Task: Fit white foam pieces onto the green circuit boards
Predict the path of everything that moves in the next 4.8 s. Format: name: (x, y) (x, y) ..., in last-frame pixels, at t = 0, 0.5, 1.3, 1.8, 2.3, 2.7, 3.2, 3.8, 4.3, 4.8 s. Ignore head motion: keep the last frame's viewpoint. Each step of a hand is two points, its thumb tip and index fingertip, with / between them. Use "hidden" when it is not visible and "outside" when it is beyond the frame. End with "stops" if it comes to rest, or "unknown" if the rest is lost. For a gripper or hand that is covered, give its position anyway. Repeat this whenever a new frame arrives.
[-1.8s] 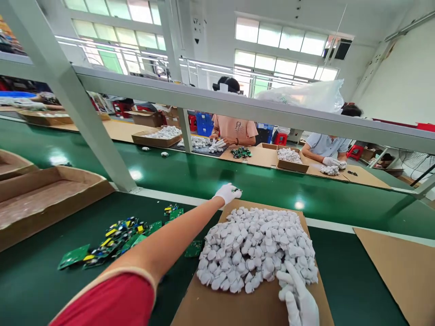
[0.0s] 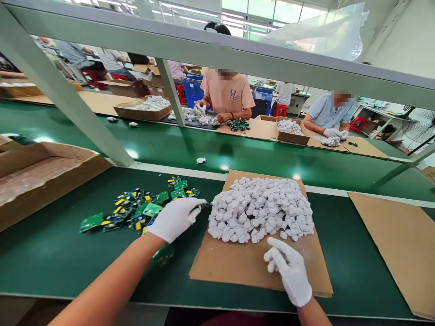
green circuit board: (203, 206) (283, 241) (284, 253) (284, 253) (284, 252) (284, 253) (283, 249) (282, 244) (281, 242) (278, 237)
left hand: (201, 208)/(206, 203) (280, 240)/(285, 244) (283, 250)/(286, 255) (283, 250)/(286, 255) (283, 250)/(287, 255) (283, 250)/(287, 254) (284, 254)/(288, 249) (283, 251)/(287, 240) (284, 254)/(287, 235) (283, 245)/(288, 237)
right hand: (275, 248)/(269, 239) (300, 224)/(302, 219) (306, 229)/(308, 221) (317, 245)/(318, 239) (310, 243)/(312, 237) (303, 275)/(303, 250) (303, 273)/(308, 245) (318, 261)/(317, 246) (294, 257)/(294, 247) (290, 249)/(288, 234)

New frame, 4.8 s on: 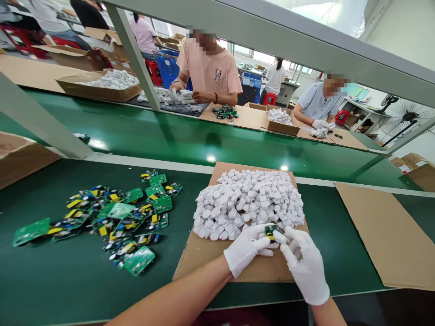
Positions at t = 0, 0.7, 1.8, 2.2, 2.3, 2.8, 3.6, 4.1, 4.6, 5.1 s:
white foam piece: (278, 235) (272, 236) (269, 240) hidden hidden hidden hidden hidden (276, 239) hidden
left hand: (276, 241)/(280, 231) (280, 239)/(276, 245) (280, 245)/(270, 248) (274, 237)/(279, 234) (273, 239)/(279, 234) (274, 242)/(279, 239) (279, 245)/(282, 250) (277, 237)/(281, 238) (277, 236)/(280, 241) (278, 238)/(278, 242)
right hand: (283, 243)/(281, 228) (275, 243)/(281, 221) (268, 249)/(272, 222) (276, 235)/(273, 218) (274, 236)/(272, 219) (273, 238)/(269, 219) (276, 237)/(269, 228) (279, 234)/(270, 223) (270, 242)/(270, 222) (279, 232)/(269, 222)

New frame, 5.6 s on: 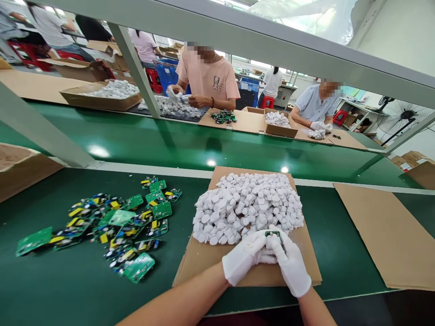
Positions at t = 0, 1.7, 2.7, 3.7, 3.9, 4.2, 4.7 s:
green circuit board: (273, 237) (152, 161) stops
green circuit board: (173, 195) hidden (274, 251) (270, 245) (271, 244) (274, 243) (275, 243)
left hand: (272, 236)/(283, 237) (184, 196)/(174, 192) (279, 241)/(278, 241) (272, 235)/(276, 234) (272, 235)/(277, 233) (275, 242)/(278, 236) (275, 240)/(279, 236)
right hand: (274, 238)/(270, 225) (276, 248)/(273, 232) (286, 233)/(288, 235) (280, 273)/(282, 243) (288, 263)/(294, 236) (290, 261)/(296, 236) (305, 245)/(305, 233)

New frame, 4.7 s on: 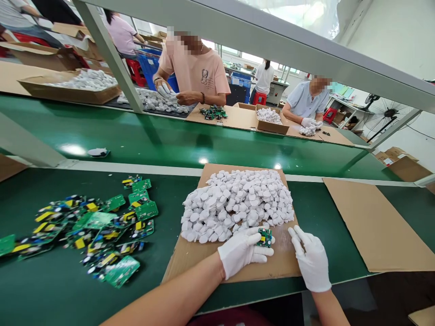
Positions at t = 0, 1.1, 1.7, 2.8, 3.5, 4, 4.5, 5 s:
white foam piece: hidden (268, 236) (265, 240) (265, 241) (271, 240) (270, 247) (271, 247) hidden
left hand: (265, 234)/(270, 230) (269, 237)/(273, 233) (272, 240)/(273, 240) (268, 235)/(268, 243) (268, 238)/(274, 235) (265, 244)/(273, 239) (271, 246)/(278, 239) (272, 243)/(276, 240)
right hand: (295, 238)/(295, 226) (273, 241)/(269, 233) (269, 242)/(276, 218) (271, 233)/(262, 223) (278, 233)/(266, 222) (265, 243)/(266, 223) (272, 237)/(263, 223) (270, 236)/(262, 224)

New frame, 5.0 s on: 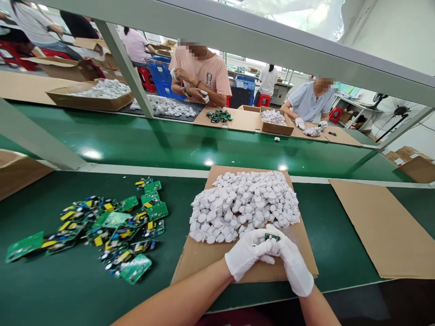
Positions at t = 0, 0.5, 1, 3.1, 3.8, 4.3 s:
green circuit board: (272, 239) (273, 239) (271, 238) (210, 163) (190, 163) (190, 163)
left hand: (278, 245)/(281, 242) (272, 238)/(277, 240) (276, 239)/(275, 248) (214, 158)/(210, 156) (159, 221)/(167, 204) (168, 199)/(162, 200)
right hand: (276, 238)/(267, 226) (272, 244)/(265, 229) (280, 236)/(268, 225) (293, 219)/(297, 216) (278, 250)/(274, 236) (278, 264)/(279, 237)

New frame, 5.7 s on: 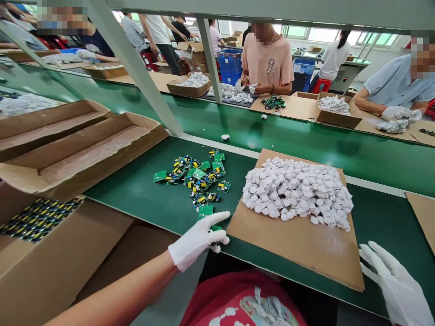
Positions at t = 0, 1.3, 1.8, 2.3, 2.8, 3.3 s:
green circuit board: (217, 235) (227, 224) (226, 229) (239, 212) (293, 241) (300, 238)
left hand: (228, 236)/(229, 216) (239, 221)/(236, 219) (235, 229)/(234, 228) (247, 224)/(254, 203) (292, 227)/(298, 231) (308, 248)/(308, 238)
right hand: (371, 253)/(369, 242) (363, 245)/(357, 235) (364, 247)/(359, 239) (391, 260)/(369, 247) (325, 245)/(315, 240) (313, 249)/(310, 241)

